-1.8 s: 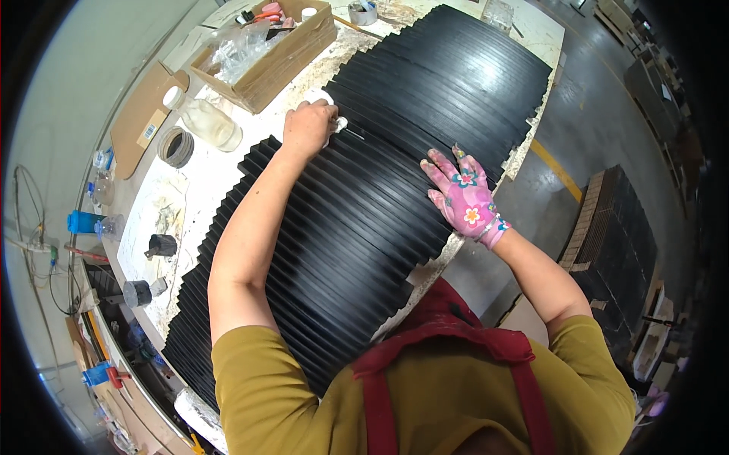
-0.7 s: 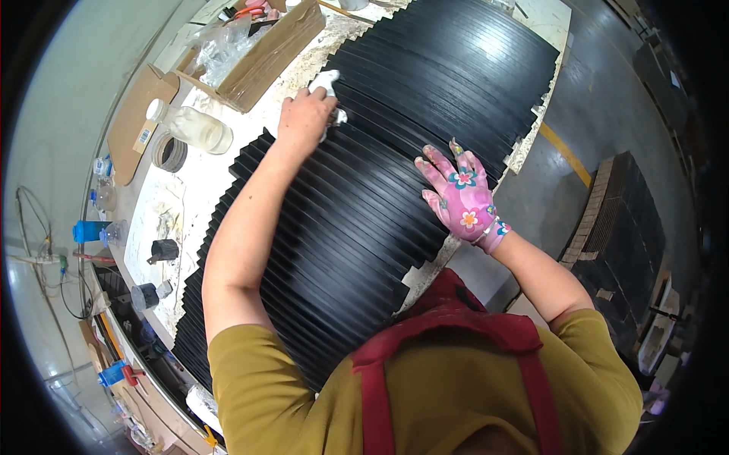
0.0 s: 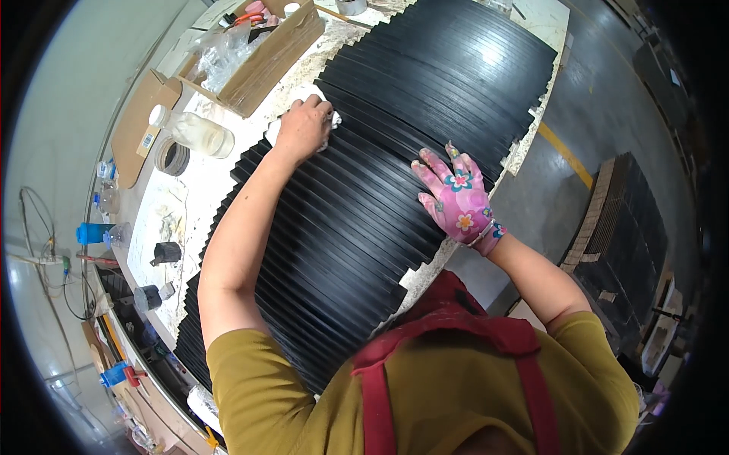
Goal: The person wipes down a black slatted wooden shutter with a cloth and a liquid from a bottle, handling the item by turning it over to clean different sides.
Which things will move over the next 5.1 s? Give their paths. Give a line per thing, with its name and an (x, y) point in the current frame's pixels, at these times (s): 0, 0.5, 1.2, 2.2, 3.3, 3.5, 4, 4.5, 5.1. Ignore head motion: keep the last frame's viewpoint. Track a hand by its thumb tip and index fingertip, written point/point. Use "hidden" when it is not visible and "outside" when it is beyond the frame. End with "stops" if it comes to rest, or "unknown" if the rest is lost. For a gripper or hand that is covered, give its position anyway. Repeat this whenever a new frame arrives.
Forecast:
white cloth: (305, 109) (318, 108) (308, 97) (423, 71) (330, 54) (441, 62) (400, 38) (391, 60) (448, 174)
left hand: (328, 125)/(329, 110) (350, 135)/(340, 114) (323, 104)/(317, 100) (428, 88)/(433, 70) (331, 56)/(323, 48) (445, 83)/(439, 61) (397, 27)/(383, 22) (373, 89)/(372, 67) (389, 77)/(383, 55)
right hand: (423, 196)/(418, 164) (424, 197)/(420, 164) (422, 197)/(418, 165) (473, 140)/(485, 104) (453, 165)/(453, 118) (458, 167)/(458, 121) (468, 150)/(474, 104) (415, 101)/(397, 81) (464, 199)/(447, 185)

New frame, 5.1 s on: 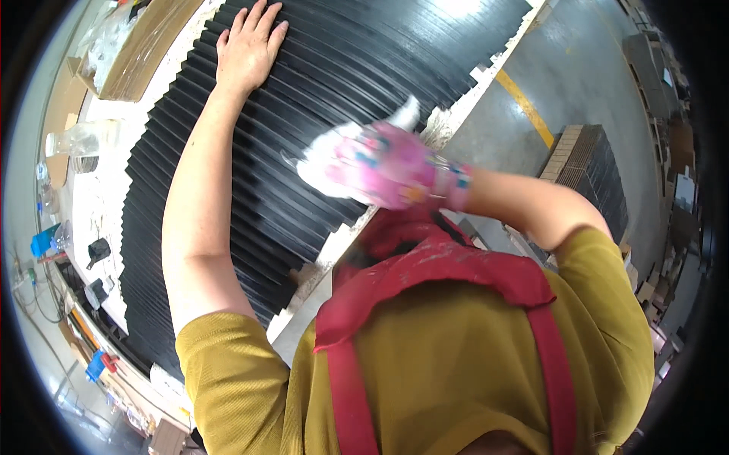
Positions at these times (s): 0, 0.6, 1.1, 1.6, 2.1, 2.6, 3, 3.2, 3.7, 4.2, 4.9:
white cloth: (336, 157) outside (479, 123) (425, 5) (332, 9) (267, 25) outside (277, 1) outside outside outside
left hand: (280, 31)/(275, 5) outside (302, 0)/outside (431, 8)/outside (347, 41)/(329, 3) (272, 52)/(261, 29) outside (285, 19)/(274, 4) (390, 10)/outside outside outside
right hand: (356, 188)/(334, 172) outside (498, 136)/(487, 137) outside (393, 93)/(403, 33) (387, 107)/(377, 47) (381, 106)/(369, 56) (379, 106)/(369, 57) (426, 46)/(432, 8) (445, 24)/outside outside

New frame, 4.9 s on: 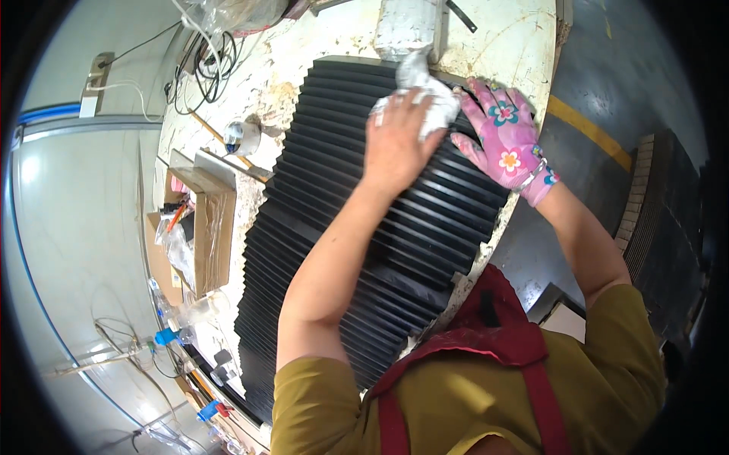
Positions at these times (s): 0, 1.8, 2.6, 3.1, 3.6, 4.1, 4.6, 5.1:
white cloth: (424, 97) (343, 312) (243, 317) (299, 257) (321, 308) (279, 339) (301, 308) (279, 274)
clear plastic bottle with white cap: (205, 312) (205, 312) (205, 312) (205, 312) (205, 312) (205, 312) (196, 309) (219, 337)
left hand: (435, 131)/(425, 98) (292, 359)/(298, 338) (287, 341)/(264, 327) (271, 314)/(275, 300) (197, 391)/(205, 385) (247, 342)/(249, 327) (206, 304)/(196, 312) (239, 340)/(204, 342)
right hand: (460, 135)/(463, 90) (313, 287)/(302, 276) (188, 285)/(141, 262) (218, 107)/(212, 82) (360, 211)/(349, 216) (270, 336)/(267, 313) (303, 304)/(293, 297) (278, 266)/(267, 267)

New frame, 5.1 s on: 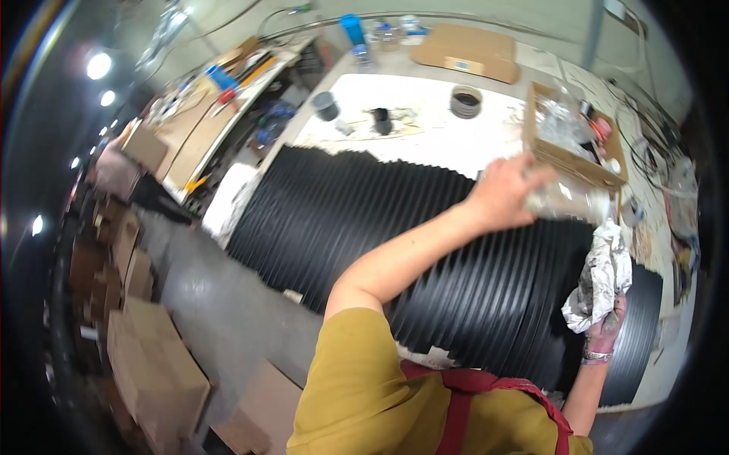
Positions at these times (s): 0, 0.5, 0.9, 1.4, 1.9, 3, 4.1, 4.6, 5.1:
white cloth: (599, 279) (534, 278) (497, 310) (502, 306) (540, 310) (586, 312) (626, 328) (632, 268) (620, 264)
clear plastic bottle with white cap: (558, 198) (455, 340) (430, 392) (438, 392) (479, 389) (593, 311) (518, 126) (542, 162) (542, 162)
left hand: (529, 209)/(551, 170) (466, 338)/(482, 309) (436, 377)/(445, 356) (448, 365)/(470, 347) (489, 358)/(520, 338) (541, 297)/(583, 289) (514, 134)/(489, 105) (576, 225)/(588, 215) (604, 247)/(608, 243)
right hand: (616, 289)/(608, 271) (555, 271)/(535, 265) (518, 296)/(493, 290) (531, 295)/(508, 287) (562, 302)/(544, 291) (596, 313)/(588, 302) (639, 332)/(635, 314) (633, 269)/(632, 264) (612, 272)/(614, 269)

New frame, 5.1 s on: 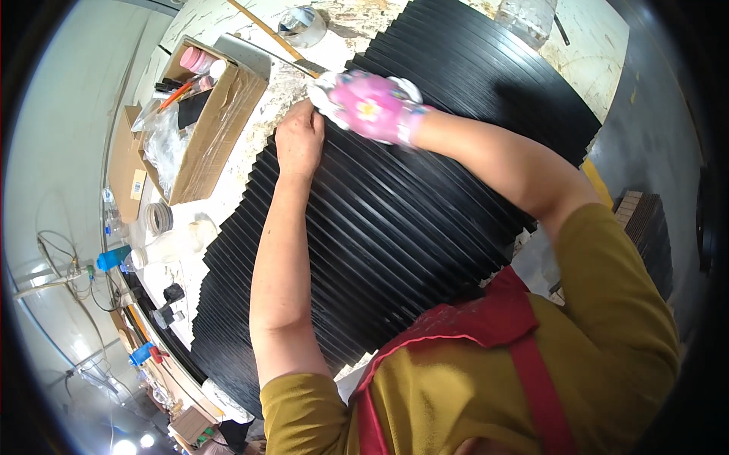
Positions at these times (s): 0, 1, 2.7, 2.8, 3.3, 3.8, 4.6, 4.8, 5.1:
white cloth: (339, 98) (340, 95) (344, 106) (339, 100) (408, 154) (261, 155) (250, 153) (257, 160) (257, 162)
left hand: (312, 115)/(313, 100) (310, 117)/(313, 103) (458, 224)/(450, 206) (458, 224)/(450, 206) (466, 217)/(456, 200) (466, 236)/(442, 206) (402, 278)/(361, 267) (416, 281)/(374, 269) (424, 280)/(378, 266)
right hand: (343, 120)/(345, 108) (341, 102)/(344, 87) (365, 126)/(351, 115) (361, 122)/(346, 111) (411, 159)/(389, 147) (271, 151)/(258, 143) (232, 147)/(229, 134) (245, 154)/(243, 144) (239, 161)/(242, 152)

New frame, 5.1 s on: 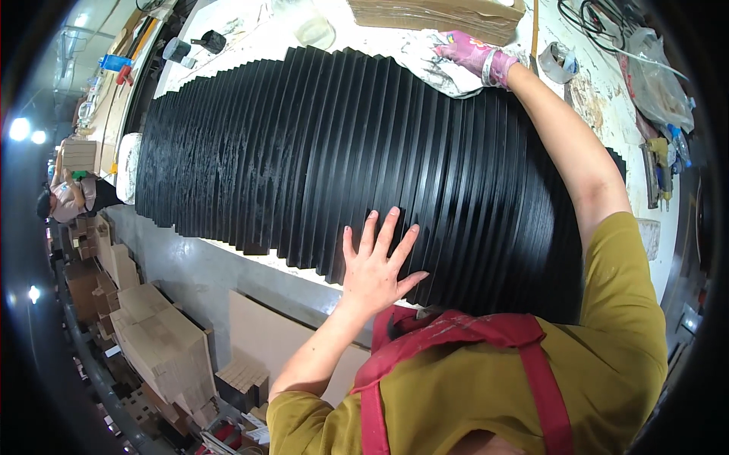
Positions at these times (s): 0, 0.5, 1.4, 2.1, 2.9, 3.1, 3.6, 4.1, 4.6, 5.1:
white cloth: (439, 64) (355, 84) (416, 108) (341, 153) (420, 201) stops
left hand: (418, 275)/(414, 228) (422, 273)/(413, 224) (414, 263)/(404, 218) (346, 166)/(340, 124) (511, 302)/(550, 271) (519, 301)/(554, 270) (543, 300)/(575, 280) (561, 297)/(586, 280) (571, 277)/(596, 255) (578, 253)/(600, 229)
right hand: (430, 45)/(432, 43) (364, 91)/(368, 85) (404, 95)/(403, 91) (606, 290)/(615, 268) (584, 284)/(596, 272) (589, 277)/(592, 265) (585, 273)/(584, 264) (595, 277)/(595, 270) (592, 287)/(605, 276) (599, 290)/(602, 280)

